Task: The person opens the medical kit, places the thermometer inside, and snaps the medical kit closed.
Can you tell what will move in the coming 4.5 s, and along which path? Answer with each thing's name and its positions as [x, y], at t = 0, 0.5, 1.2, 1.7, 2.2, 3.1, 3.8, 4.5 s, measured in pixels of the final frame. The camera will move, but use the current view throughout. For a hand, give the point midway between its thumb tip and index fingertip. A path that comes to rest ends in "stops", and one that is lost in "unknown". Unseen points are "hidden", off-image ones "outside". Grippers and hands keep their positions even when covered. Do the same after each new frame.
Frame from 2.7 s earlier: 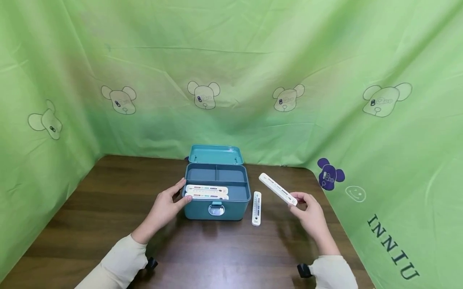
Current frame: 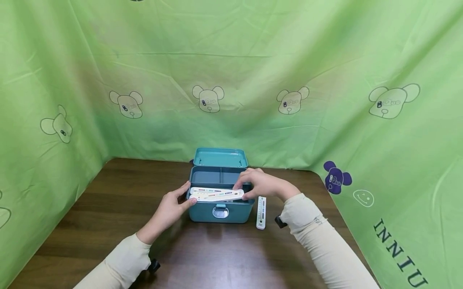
white thermometer case: [223, 195] [216, 196] [212, 197] stops
right hand: [250, 194] [244, 197] [240, 198] [240, 197] [246, 191] [271, 204] [271, 223] [282, 223]

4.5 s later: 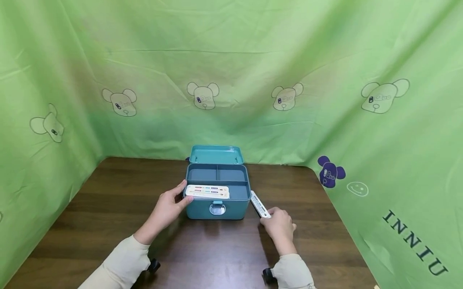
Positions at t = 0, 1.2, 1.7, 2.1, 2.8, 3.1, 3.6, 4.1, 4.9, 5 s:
white thermometer case: [260, 206] [266, 179] [258, 180] [250, 180] [244, 182] [242, 183] [236, 183] [228, 185] [218, 187] [216, 188]
right hand: [278, 218] [291, 188] [285, 184] [276, 180] [269, 178] [267, 179] [263, 180] [255, 185] [245, 189] [244, 189]

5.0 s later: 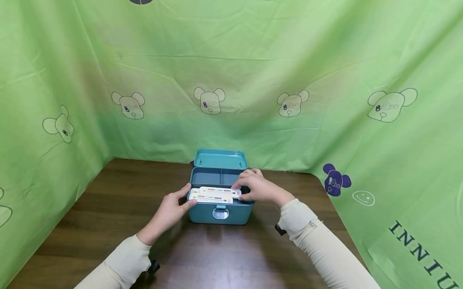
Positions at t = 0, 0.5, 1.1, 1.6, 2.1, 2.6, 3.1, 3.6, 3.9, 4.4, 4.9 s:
left hand: [206, 192] [206, 192] [206, 191] [203, 185] [204, 168] [205, 167] stops
right hand: [248, 194] [242, 194] [241, 192] [247, 187] [261, 169] [262, 171] [262, 171] [262, 168] [262, 167] stops

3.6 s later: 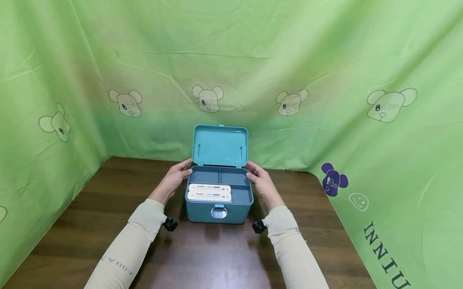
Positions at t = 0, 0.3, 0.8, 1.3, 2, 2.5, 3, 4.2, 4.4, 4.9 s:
left hand: [204, 164] [204, 163] [203, 164] [203, 163] [200, 159] [203, 168] [203, 180] [205, 192] stops
right hand: [260, 167] [260, 166] [261, 165] [261, 163] [266, 163] [263, 174] [261, 187] [261, 197] stops

